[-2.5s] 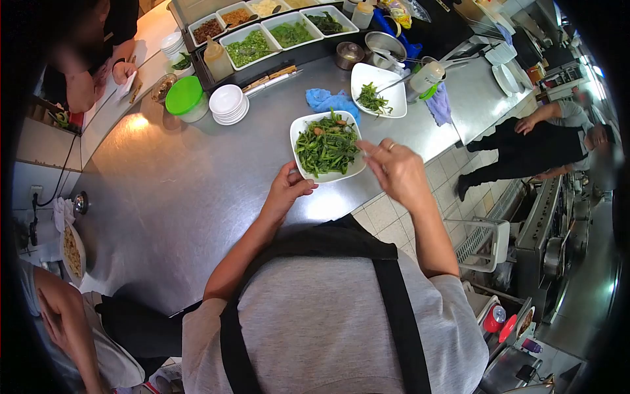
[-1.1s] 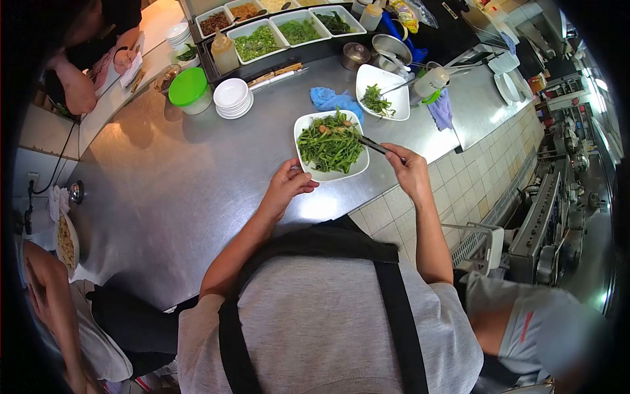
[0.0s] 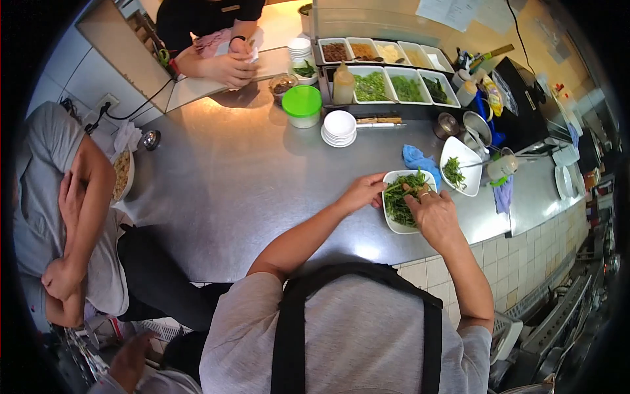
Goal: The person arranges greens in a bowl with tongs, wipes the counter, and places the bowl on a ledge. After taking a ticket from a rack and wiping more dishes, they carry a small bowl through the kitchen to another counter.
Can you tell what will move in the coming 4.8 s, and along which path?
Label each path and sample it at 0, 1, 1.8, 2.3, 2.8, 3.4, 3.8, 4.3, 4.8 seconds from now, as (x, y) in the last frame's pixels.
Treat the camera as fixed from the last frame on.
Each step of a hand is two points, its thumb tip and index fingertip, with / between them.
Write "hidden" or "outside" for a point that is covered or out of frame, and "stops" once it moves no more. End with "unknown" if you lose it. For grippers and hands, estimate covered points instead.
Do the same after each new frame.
metal tongs: (413, 195) (446, 202) (439, 219) (426, 225) (418, 213) (416, 220) (426, 227) (453, 215) (451, 207)
left hand: (385, 184)/(391, 176) (382, 199)/(381, 187) stops
right hand: (417, 207)/(410, 194) (456, 212)/(455, 206) (446, 225)/(447, 217) (437, 231)/(438, 223) (428, 225)/(429, 215) (427, 232)/(427, 223) (435, 239)/(436, 231) (463, 231)/(465, 223) (464, 218)/(464, 208)

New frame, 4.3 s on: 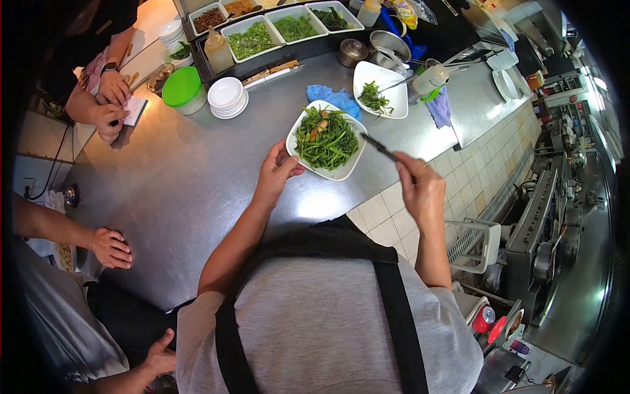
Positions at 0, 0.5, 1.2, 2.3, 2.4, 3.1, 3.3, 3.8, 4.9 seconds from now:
metal tongs: (381, 149) (377, 140) (365, 138) (321, 127) (325, 127) (343, 128) (350, 129) (355, 118) (369, 141)
right hand: (399, 164)/(398, 155) (397, 148)/(393, 137) (381, 150)/(378, 140) (338, 130)/(336, 123) (340, 130)/(338, 123) (361, 131)/(361, 125) (371, 135)/(369, 126) (377, 125)/(375, 118) (386, 146)/(386, 140)

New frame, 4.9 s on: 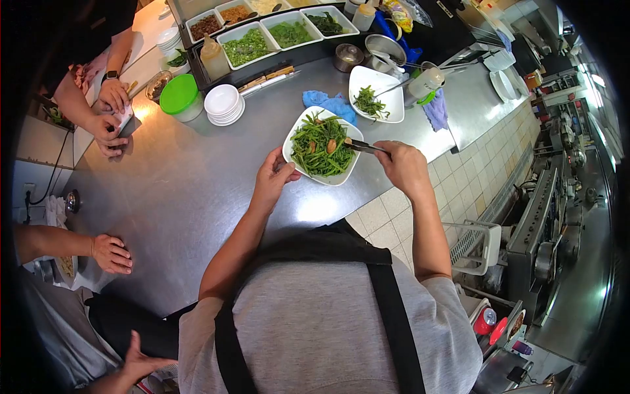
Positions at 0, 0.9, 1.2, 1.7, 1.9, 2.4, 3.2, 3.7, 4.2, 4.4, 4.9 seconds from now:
metal tongs: (364, 147) (330, 147) (340, 145) (330, 120) (333, 115) (354, 122) (351, 123) (332, 117) hidden hidden hidden
right hand: (381, 151)/(382, 145) (350, 154)/(349, 145) (358, 152)/(356, 144) (348, 122)/(348, 118) (353, 117)/(351, 113) (376, 132)/(373, 122) (369, 131)/(366, 124) (350, 120)/(346, 114) (333, 142)/(322, 134) (330, 150)/(319, 141) (345, 158)/(336, 150)

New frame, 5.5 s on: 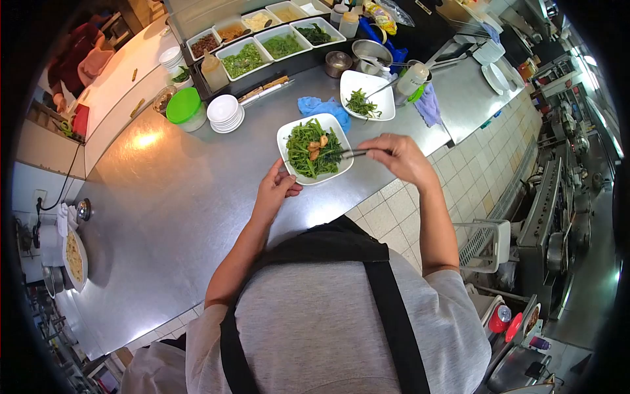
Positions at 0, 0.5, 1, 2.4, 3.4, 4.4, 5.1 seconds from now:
white square bowl of greens with garlic: (314, 149) (311, 150) (307, 156) (279, 179) (275, 177) (277, 181) (281, 182)
metal tongs: (353, 153) (332, 122) (379, 88) (361, 96) stops
blue cloth: (324, 108) (324, 108) (324, 108) (296, 125) (246, 148) (251, 140) (258, 139)
left hand: (292, 176)/(285, 158) (284, 172)/(281, 157) (286, 185)/(276, 168) (240, 177)/(238, 175) (242, 191)/(250, 187) (240, 187)/(245, 178) (248, 181)/(251, 173)
right hand: (367, 153)/(361, 146) (352, 122)/(345, 118) (391, 95)/(390, 89) (293, 110)/(296, 105) (248, 150)/(244, 148) (262, 152)/(261, 143) (266, 148)/(264, 140)

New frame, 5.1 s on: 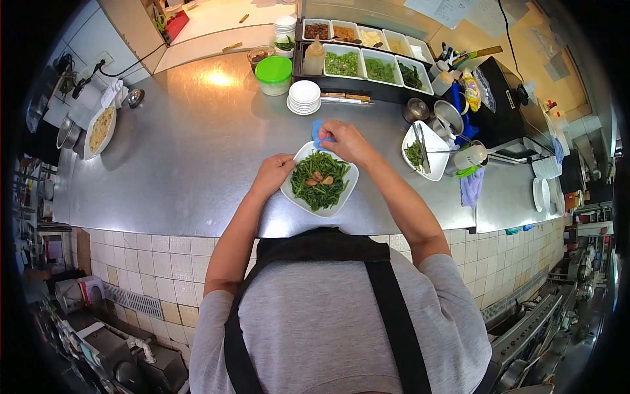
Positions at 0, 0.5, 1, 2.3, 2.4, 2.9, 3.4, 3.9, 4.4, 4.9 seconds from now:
blue cloth: (320, 134) (328, 136) (333, 139) (336, 145) (333, 144) (345, 152) (349, 154) (338, 155) (355, 167) (345, 165)
left hand: (292, 163)/(297, 158) (291, 159)/(300, 148) (306, 154)/(321, 153) (290, 165)/(294, 160) (290, 165)/(295, 160) (281, 182)/(287, 168) (286, 192)/(289, 174) (293, 159)/(297, 159) (286, 176)/(291, 172) (293, 167)/(295, 164)
right hand: (324, 145)/(325, 137) (334, 129)/(337, 126) (340, 131)/(343, 128) (345, 155)/(346, 149) (341, 150)/(341, 145) (350, 150)/(351, 146) (353, 159)/(354, 151) (334, 157)/(336, 153) (356, 160)/(358, 153) (346, 170)/(349, 163)

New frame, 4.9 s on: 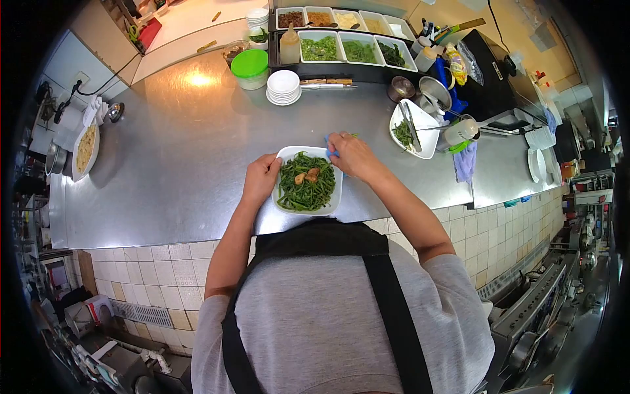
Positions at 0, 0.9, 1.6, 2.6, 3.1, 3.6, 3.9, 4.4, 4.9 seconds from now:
white square bowl of greens with garlic: (307, 181) (299, 174) (285, 175) (266, 183) (168, 157) (175, 88) stops
blue cloth: (333, 152) (339, 186) (355, 195) (334, 164) (321, 146) (313, 155) stops
left hand: (279, 160)/(281, 157) (265, 165)/(265, 161) (258, 192)/(260, 183) (224, 207)/(228, 192) (145, 182)/(146, 174) (156, 135)/(156, 127) (156, 140)/(158, 136) (163, 140)/(163, 136) (137, 200)/(125, 195)
right hand: (334, 157)/(336, 149) (333, 171)/(333, 168) (368, 196)/(358, 185) (267, 174)/(248, 178) (292, 162)/(300, 147) (207, 67)/(208, 46) outside unknown

